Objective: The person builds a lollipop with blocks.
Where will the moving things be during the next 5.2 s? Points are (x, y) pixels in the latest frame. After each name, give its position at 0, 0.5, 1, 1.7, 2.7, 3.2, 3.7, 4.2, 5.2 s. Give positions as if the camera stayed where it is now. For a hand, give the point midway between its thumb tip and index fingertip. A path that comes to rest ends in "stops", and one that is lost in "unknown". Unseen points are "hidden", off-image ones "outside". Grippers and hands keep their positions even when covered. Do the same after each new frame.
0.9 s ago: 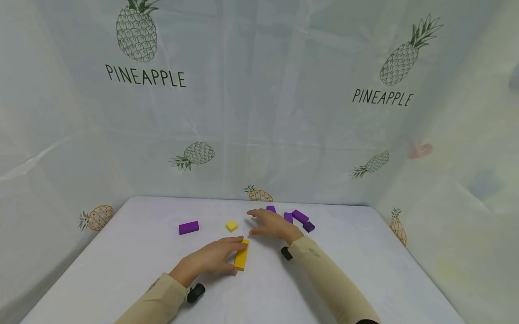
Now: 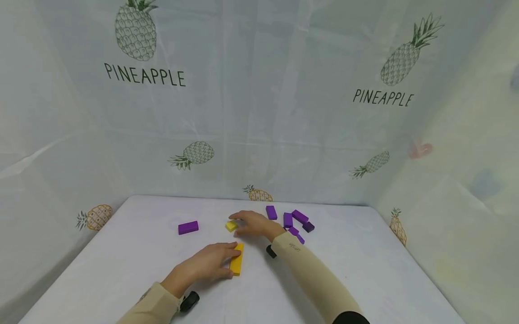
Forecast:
long yellow block: (237, 259) (235, 261) (236, 262) (240, 268) (244, 269) stops
small yellow square block: (231, 226) (233, 229) (241, 233) (244, 240) (245, 245) stops
left hand: (238, 269) (236, 271) (237, 273) (242, 279) (244, 280) stops
right hand: (231, 229) (232, 232) (240, 236) (245, 243) (245, 249) (245, 250) (245, 252) (246, 254) (262, 217)

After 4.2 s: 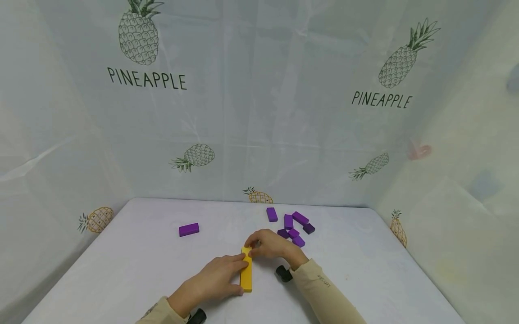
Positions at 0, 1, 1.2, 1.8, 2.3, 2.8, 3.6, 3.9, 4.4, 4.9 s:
purple rectangular block: (272, 214) (272, 214) (272, 214) (271, 213) (272, 214) (271, 215) (256, 225) (252, 229) (246, 239) (247, 244)
right hand: (247, 255) (262, 219) (265, 215) (266, 216) (269, 218) (268, 220) (255, 229) (254, 231) (247, 241) (248, 245)

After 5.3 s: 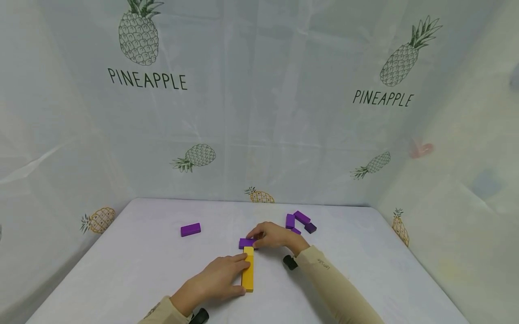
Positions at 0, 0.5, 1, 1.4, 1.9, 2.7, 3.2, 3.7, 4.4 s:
small dark purple block: (284, 233) (284, 233) (284, 233) (284, 233) (284, 233) (284, 233) (284, 233) (282, 235) (274, 235)
right hand: (250, 246) (249, 246) (250, 246) (250, 247) (250, 246) (272, 235) (284, 238) (283, 239) (275, 238)

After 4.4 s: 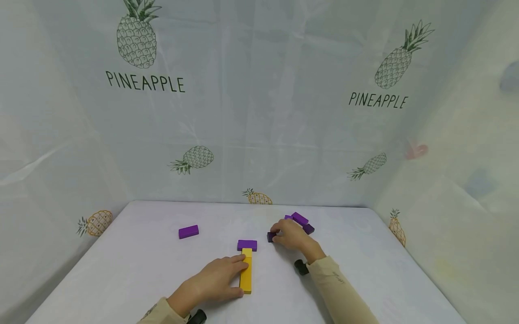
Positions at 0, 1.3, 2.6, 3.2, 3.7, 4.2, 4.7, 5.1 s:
small dark purple block: (272, 237) (249, 235) (244, 236) stops
left hand: (248, 286) (252, 275) stops
right hand: (273, 239) (248, 237) (243, 239) (243, 238) (255, 231) (288, 236) (299, 248) (293, 249)

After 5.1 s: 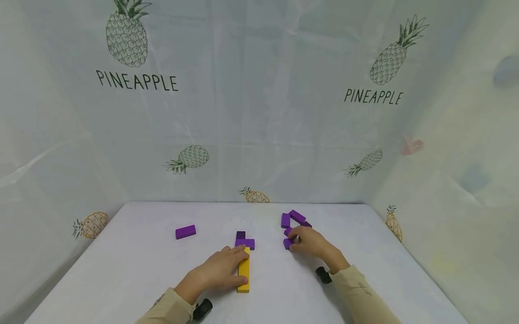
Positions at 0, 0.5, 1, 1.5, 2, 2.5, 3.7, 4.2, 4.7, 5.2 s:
small purple square block: (289, 243) (268, 239) (253, 235) stops
purple rectangular block: (285, 221) (285, 221) (285, 221) (285, 221) (285, 221) (285, 221) (286, 220) (284, 221) (273, 224) (269, 227)
right hand: (291, 247) (269, 241) (254, 237) (250, 237) unknown

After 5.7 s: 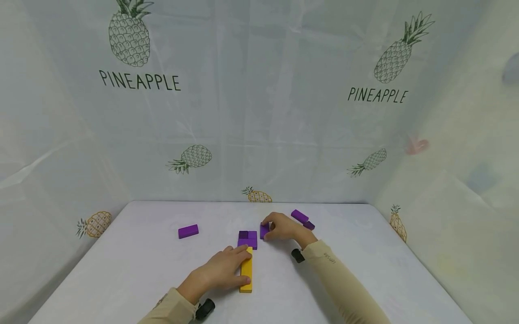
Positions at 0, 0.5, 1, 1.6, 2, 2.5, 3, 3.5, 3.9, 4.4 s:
left hand: (252, 274) (252, 274) (252, 274) (252, 274) (252, 274) (252, 272) (233, 257) (198, 237) (191, 232) (187, 238)

